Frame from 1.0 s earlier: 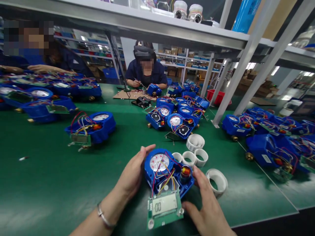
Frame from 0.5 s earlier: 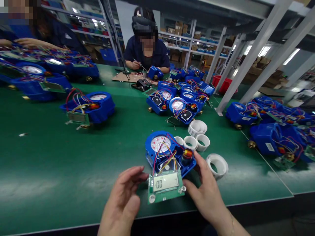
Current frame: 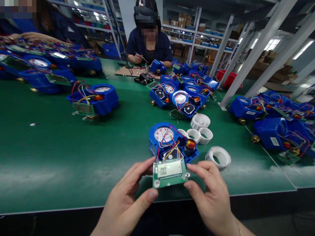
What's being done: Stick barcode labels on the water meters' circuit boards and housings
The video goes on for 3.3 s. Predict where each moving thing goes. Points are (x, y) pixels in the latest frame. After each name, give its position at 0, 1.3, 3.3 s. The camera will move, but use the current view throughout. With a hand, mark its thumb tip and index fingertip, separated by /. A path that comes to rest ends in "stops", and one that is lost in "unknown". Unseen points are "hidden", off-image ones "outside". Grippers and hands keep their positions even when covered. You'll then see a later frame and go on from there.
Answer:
blue water meter housing: (171, 144) (170, 148) (176, 150)
green circuit board with display: (170, 172) (173, 157) (188, 134)
left hand: (152, 187)/(153, 162) (151, 161)/(158, 155) (176, 146)/(183, 117)
right hand: (188, 181)/(188, 168) (192, 159)/(192, 162) (219, 180)/(216, 184)

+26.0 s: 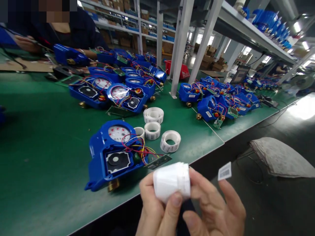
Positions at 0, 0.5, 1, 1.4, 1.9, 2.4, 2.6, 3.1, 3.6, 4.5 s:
green circuit board with display: (159, 161) (159, 161) (159, 161) (156, 166) (161, 150) (165, 147) (165, 147) (165, 147) (164, 146) (160, 170)
white label roll: (172, 182) (199, 136) (187, 130) stops
white barcode label: (225, 171) (208, 121) (211, 133) (192, 137) (183, 152) (168, 176) (165, 174) (166, 170) (165, 170) (142, 202)
right hand: (183, 213)/(219, 180) (202, 143)/(207, 129) (187, 155)/(208, 136) (177, 162)/(190, 140) (166, 133)/(177, 104) (176, 175)/(181, 184) (169, 174)/(169, 179) (168, 168)/(176, 174) (168, 167)/(176, 173) (150, 210)/(154, 203)

